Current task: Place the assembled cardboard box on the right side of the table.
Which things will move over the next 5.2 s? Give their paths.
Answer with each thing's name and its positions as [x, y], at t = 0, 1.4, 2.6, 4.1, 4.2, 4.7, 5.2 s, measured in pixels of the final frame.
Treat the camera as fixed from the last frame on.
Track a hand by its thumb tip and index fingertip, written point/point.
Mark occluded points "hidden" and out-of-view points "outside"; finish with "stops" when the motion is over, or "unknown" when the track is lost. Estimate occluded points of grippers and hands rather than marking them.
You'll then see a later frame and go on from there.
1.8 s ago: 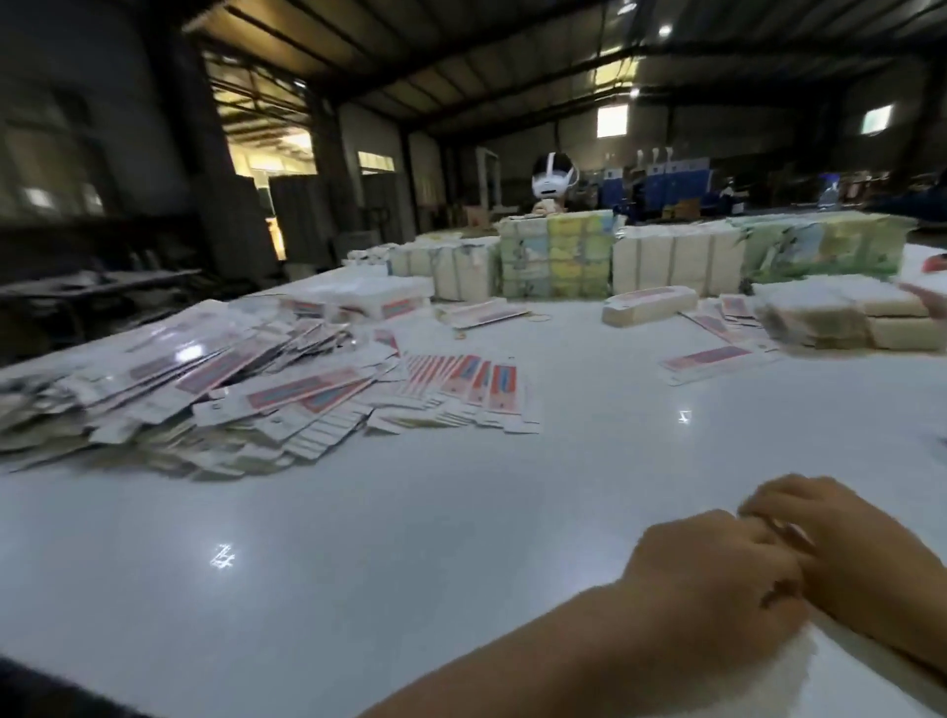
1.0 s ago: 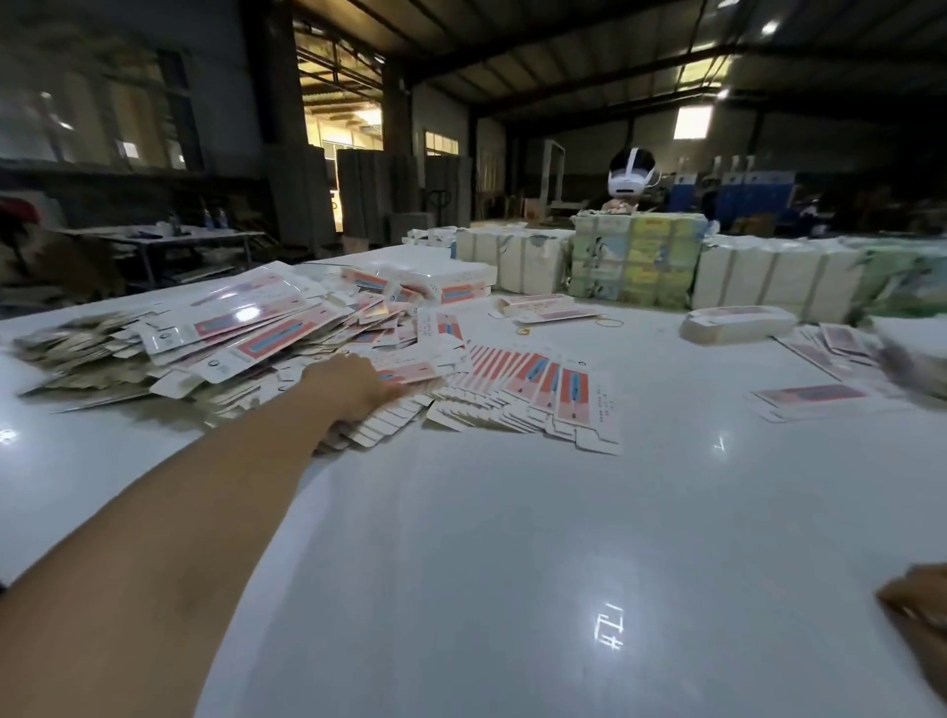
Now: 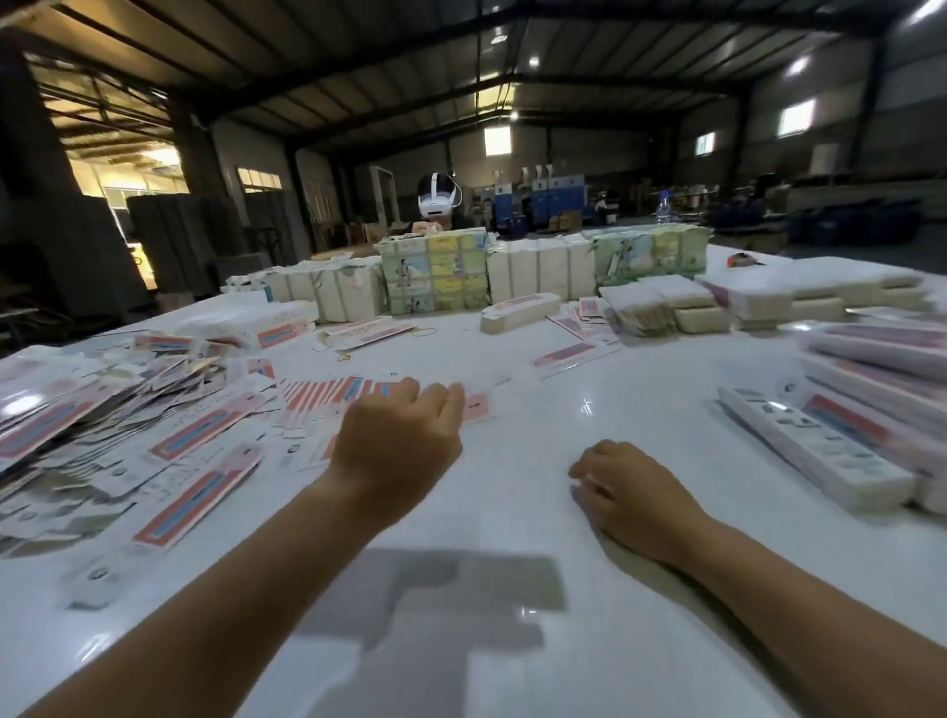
pink and white cardboard box: [402, 426] [493, 503] [485, 489] [489, 517] [487, 517] [489, 503] [493, 506]
left hand: [420, 416]/[436, 396] [593, 524]/[542, 451] [561, 492]/[525, 461] [595, 512]/[547, 452] [590, 505]/[534, 460] [575, 500]/[529, 429] [570, 526]/[516, 463]
right hand: [582, 480]/[567, 477] [596, 513]/[571, 506] [587, 463]/[573, 454] [591, 456]/[582, 472] [583, 453]/[580, 483] [590, 444]/[559, 446] [607, 454]/[564, 468]

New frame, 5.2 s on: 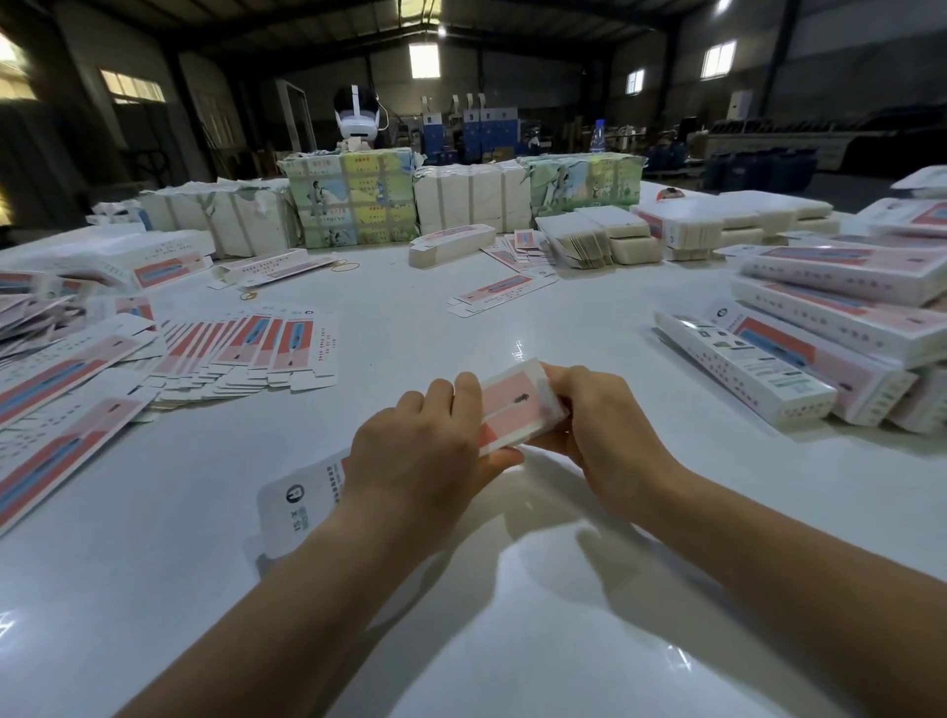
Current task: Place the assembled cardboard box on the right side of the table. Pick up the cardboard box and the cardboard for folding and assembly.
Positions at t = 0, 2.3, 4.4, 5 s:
pink and white cardboard box: [52, 383] hidden hidden [438, 416]

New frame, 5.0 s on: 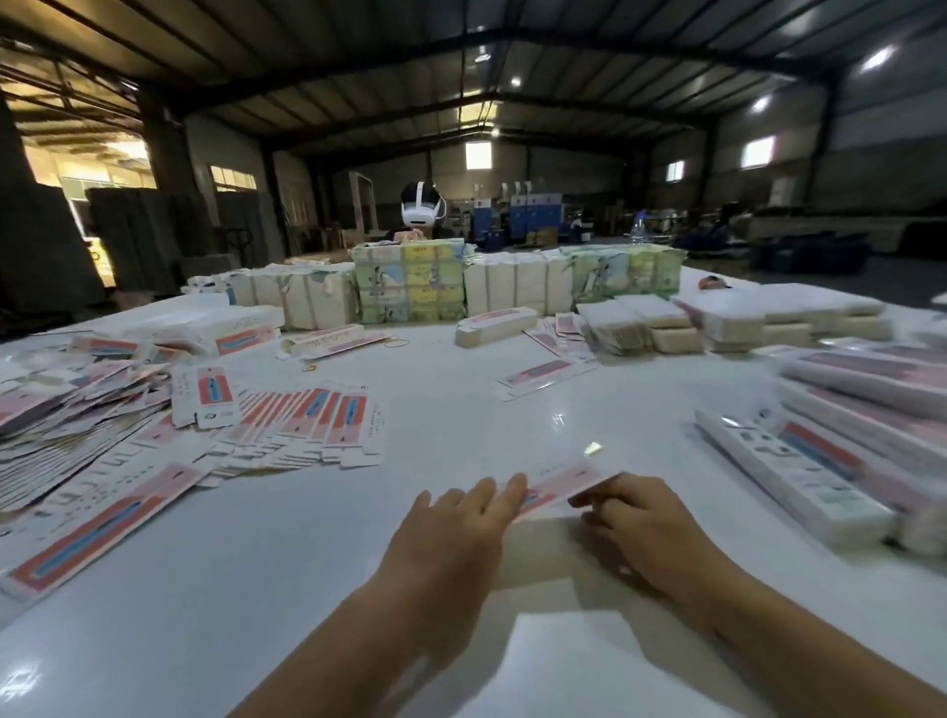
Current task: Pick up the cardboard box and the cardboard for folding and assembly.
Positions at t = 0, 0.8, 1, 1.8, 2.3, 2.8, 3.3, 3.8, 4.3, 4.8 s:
pink and white cardboard box: [481, 511] [467, 527] [472, 532] [469, 533] [477, 537] [474, 533] [473, 520] [460, 529] [467, 539] [462, 540]
left hand: [473, 579]/[518, 462] [579, 552]/[519, 443] [591, 552]/[520, 455] [587, 553]/[513, 472] [604, 600]/[524, 485] [593, 574]/[513, 497] [558, 547]/[518, 479] [554, 530]/[502, 478] [563, 551]/[515, 492] [571, 530]/[513, 469]
right hand: [603, 505]/[567, 516] [581, 523]/[537, 511] [592, 527]/[545, 503] [571, 544]/[553, 529] [588, 547]/[572, 544] [597, 528]/[579, 540] [599, 492]/[591, 509] [589, 486]/[568, 462] [587, 506]/[583, 427] [570, 484]/[607, 405]

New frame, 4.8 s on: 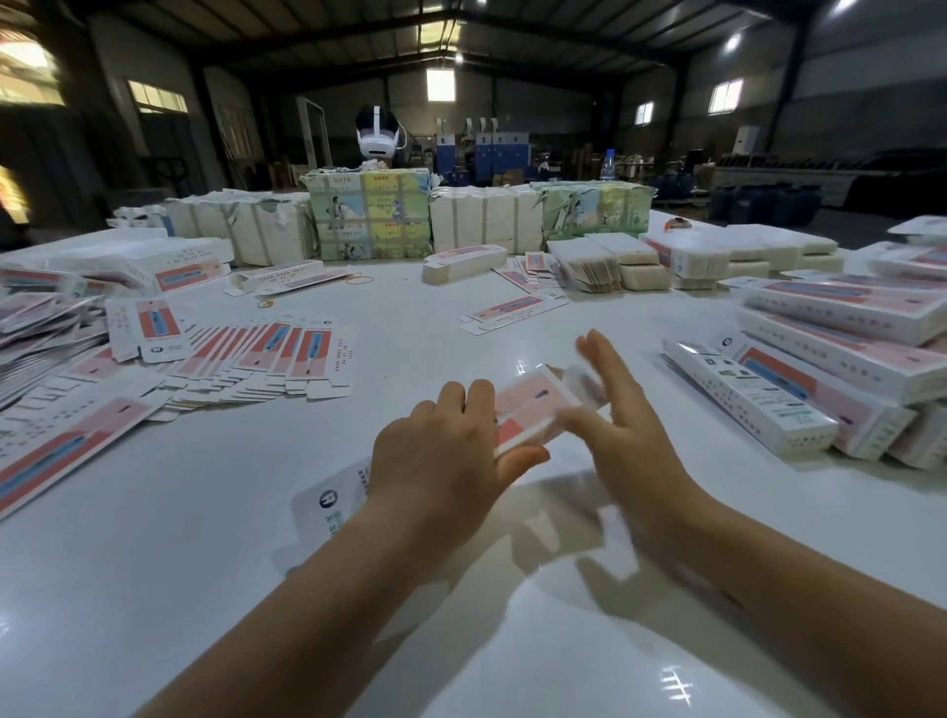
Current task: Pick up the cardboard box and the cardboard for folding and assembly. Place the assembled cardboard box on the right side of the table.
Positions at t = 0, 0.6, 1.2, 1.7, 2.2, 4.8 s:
pink and white cardboard box: [436, 459] [446, 469] [440, 460] [448, 462] [441, 465] [906, 270]
left hand: [547, 443]/[487, 390] [555, 458]/[505, 375] [549, 454]/[494, 382] [534, 480]/[486, 406] [542, 472]/[482, 405] [581, 475]/[575, 485]
right hand: [545, 402]/[583, 323] [566, 412]/[541, 411] [565, 399]/[541, 392] [576, 417]/[545, 407] [568, 399]/[533, 407] [691, 292]/[678, 300]

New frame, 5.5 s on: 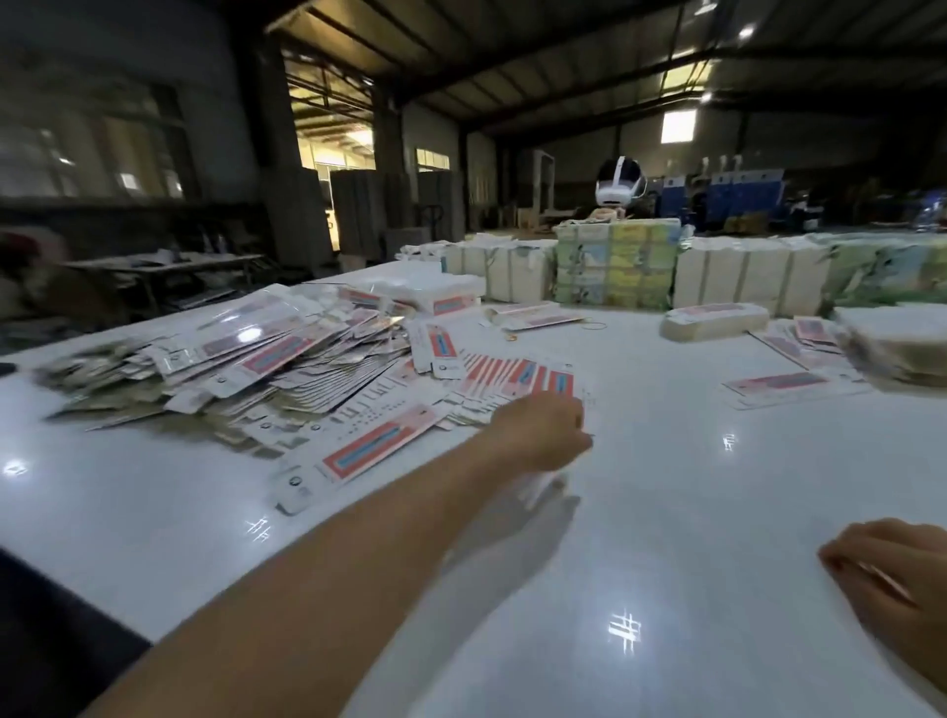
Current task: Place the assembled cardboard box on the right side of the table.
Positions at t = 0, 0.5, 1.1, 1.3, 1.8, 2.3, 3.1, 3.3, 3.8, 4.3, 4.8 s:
pink and white cardboard box: [364, 447] [492, 477] [730, 532] [746, 530] [737, 543] [749, 545] [711, 519] [696, 523] [704, 555] [709, 556] [720, 559]

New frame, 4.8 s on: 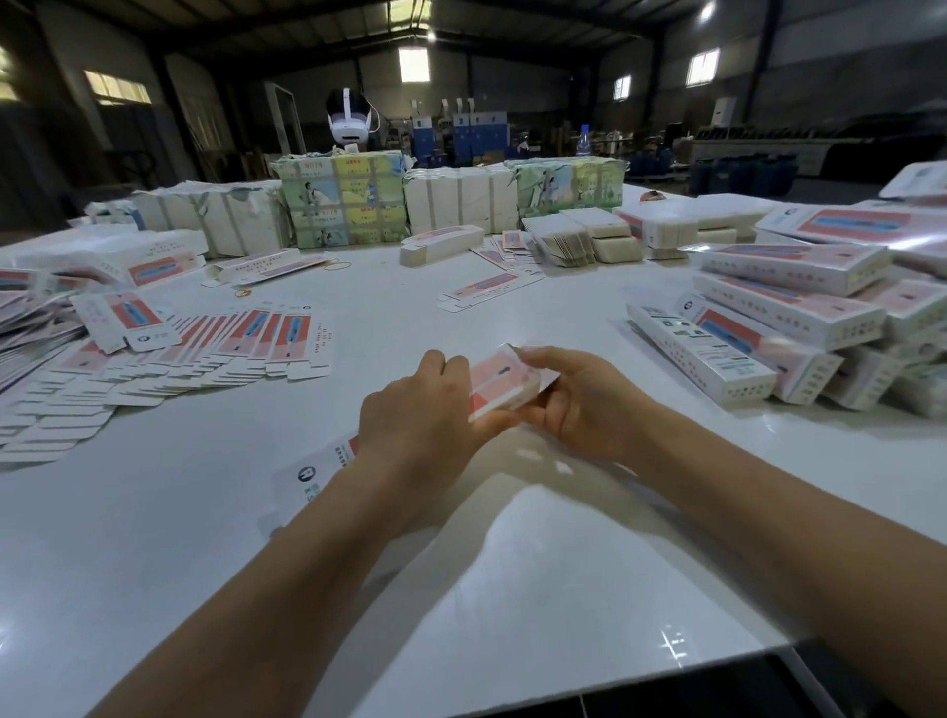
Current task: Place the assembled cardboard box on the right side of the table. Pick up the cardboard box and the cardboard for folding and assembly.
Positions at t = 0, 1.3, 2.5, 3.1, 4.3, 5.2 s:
pink and white cardboard box: [414, 429] [407, 426] [407, 436] [398, 426] [471, 334] hidden
left hand: [516, 403]/[461, 370] [522, 417]/[463, 347] [508, 430]/[449, 392] [518, 389]/[450, 357] [522, 420]/[495, 390] unknown
right hand: [513, 361]/[500, 365] [521, 377]/[500, 353] [511, 362]/[512, 393] [510, 355]/[490, 386] [523, 352]/[509, 296] unknown

